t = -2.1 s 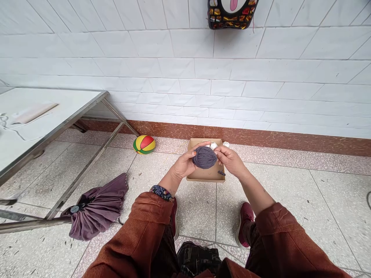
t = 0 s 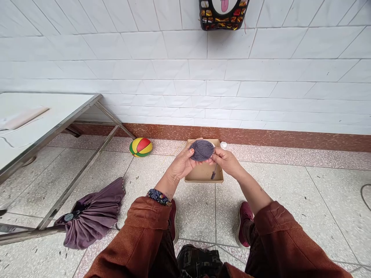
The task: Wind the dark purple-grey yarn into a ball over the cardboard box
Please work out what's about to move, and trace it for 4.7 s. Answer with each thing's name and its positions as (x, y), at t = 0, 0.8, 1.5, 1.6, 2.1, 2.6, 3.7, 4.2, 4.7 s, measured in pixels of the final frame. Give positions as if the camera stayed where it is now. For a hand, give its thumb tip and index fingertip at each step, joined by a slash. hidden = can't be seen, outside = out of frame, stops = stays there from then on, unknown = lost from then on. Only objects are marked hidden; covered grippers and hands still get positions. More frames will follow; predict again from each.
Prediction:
dark purple-grey yarn ball: (202, 151) (203, 161) (200, 147) (199, 147) (199, 153) (206, 174) (205, 154) (196, 148) (208, 161)
left hand: (194, 149)/(201, 139) (205, 160)/(206, 148) (192, 143)/(200, 143) (192, 143)/(200, 142) (203, 153)/(201, 145) (208, 169)/(214, 159) (197, 145)/(208, 151) (196, 146)/(196, 142) (204, 157)/(211, 149)
right hand: (207, 156)/(208, 159) (211, 152)/(214, 157) (209, 156)/(210, 159) (208, 157)/(209, 160) (208, 160)/(207, 163) (207, 160)/(209, 162) (207, 162)/(204, 156) (205, 162)/(204, 166) (212, 151)/(212, 154)

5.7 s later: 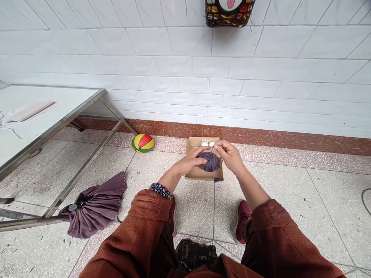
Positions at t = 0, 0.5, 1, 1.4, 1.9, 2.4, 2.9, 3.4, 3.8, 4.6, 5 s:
dark purple-grey yarn ball: (209, 161) (197, 142) (205, 161) (203, 147) (200, 153) (200, 150) (200, 151) (186, 140) (198, 160) (200, 153) (202, 151)
left hand: (207, 161)/(212, 149) (195, 142)/(196, 137) (207, 164)/(210, 153) (196, 147)/(205, 142) (203, 156)/(202, 147) (192, 148)/(204, 146) (193, 149)/(204, 148) (183, 141)/(187, 135) (200, 162)/(201, 146) (203, 151)/(202, 145) (197, 150)/(207, 141)
right hand: (214, 146)/(214, 150) (207, 155)/(208, 160) (212, 151)/(211, 154) (211, 153)/(211, 157) (209, 157)/(210, 161) (213, 157)/(211, 156) (206, 159)/(204, 148) (202, 164)/(202, 168) (208, 150)/(206, 153) (208, 155)/(205, 159) (213, 149)/(212, 153)

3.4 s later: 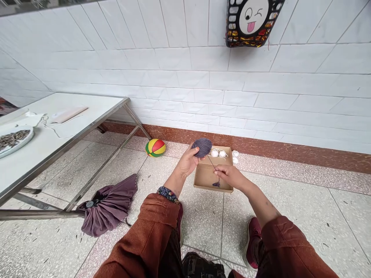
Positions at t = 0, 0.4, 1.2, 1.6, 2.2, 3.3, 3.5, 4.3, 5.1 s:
dark purple-grey yarn ball: (202, 148) (212, 169) (214, 162) (217, 160) (215, 168) (216, 155) (215, 155) (211, 152) (208, 150)
left hand: (200, 148)/(203, 144) (214, 171)/(215, 155) (217, 160)/(216, 154) (213, 158)/(222, 151) (219, 166)/(220, 162) (209, 149)/(219, 149) (209, 149)/(219, 150) unknown
right hand: (215, 173)/(215, 177) (223, 160)/(220, 162) (223, 165)/(220, 168) (227, 159)/(226, 163) (223, 164)/(222, 166) (219, 171)/(218, 161) (219, 168)/(218, 167) (221, 169)/(223, 169) (219, 175)/(215, 175)

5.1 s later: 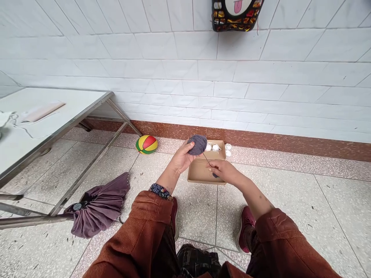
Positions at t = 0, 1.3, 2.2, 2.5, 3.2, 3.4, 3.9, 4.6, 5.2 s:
dark purple-grey yarn ball: (197, 144) (199, 153) (199, 146) (195, 149) (191, 146) (205, 154) (197, 155) (202, 150) (208, 166)
left hand: (194, 143)/(197, 139) (190, 145)/(202, 146) (194, 142)/(202, 144) (202, 152)/(199, 144) (182, 138)/(195, 136) (196, 147)/(206, 149) (201, 155)/(199, 146) (201, 153)/(205, 144) (209, 170)/(214, 157)
right hand: (209, 169)/(206, 170) (211, 165)/(210, 151) (209, 161)/(207, 164) (206, 166)/(205, 170) (216, 168)/(216, 170) (206, 165)/(204, 160) (210, 160)/(208, 164) (210, 160)/(210, 165) (217, 153)/(216, 157)

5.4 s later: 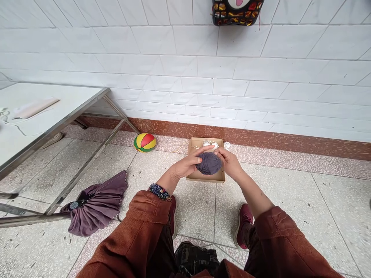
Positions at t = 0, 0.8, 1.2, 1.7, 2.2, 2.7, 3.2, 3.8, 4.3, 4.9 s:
dark purple-grey yarn ball: hidden (184, 135) (161, 126) hidden (211, 163) (198, 150) hidden (171, 131) (159, 132) (151, 131)
left hand: (204, 161)/(214, 151) (181, 138)/(184, 131) (160, 130)/(162, 123) (202, 144)/(208, 142) (210, 164)/(214, 156) (203, 156)/(201, 143) (196, 160)/(209, 148) (166, 135)/(170, 125) (155, 133)/(158, 127) (147, 132)/(149, 129)
right hand: (215, 153)/(214, 158) (216, 175)/(214, 178) (227, 177)/(224, 178) (205, 163)/(204, 152) (217, 151)/(216, 155) (208, 162)/(208, 166) (214, 151)/(213, 158) (209, 166)/(206, 164) (218, 150)/(215, 153) (242, 150)/(242, 153)

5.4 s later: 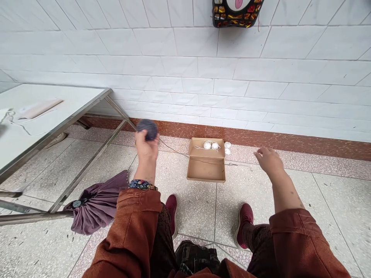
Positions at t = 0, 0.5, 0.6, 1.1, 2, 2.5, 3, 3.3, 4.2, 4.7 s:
dark purple-grey yarn ball: (147, 130) (202, 141) (203, 144) hidden (215, 153) (214, 161) (199, 179) stops
left hand: (147, 131)/(146, 128) (201, 141)/(205, 140) (203, 143)/(203, 141) (204, 152)/(214, 146) (216, 165)/(217, 166) (214, 181)/(215, 187) (208, 181)/(209, 182) (201, 176)/(204, 178) (199, 249)/(210, 239) (199, 277)/(210, 246)
right hand: (254, 151)/(255, 152) (214, 153)/(209, 156) (215, 157)/(212, 163) (218, 153)/(220, 158) (215, 155)/(221, 144) (213, 161)/(219, 155) (205, 159)/(205, 164) (202, 172)/(202, 182) (225, 209)/(221, 198) (226, 245)/(223, 238)

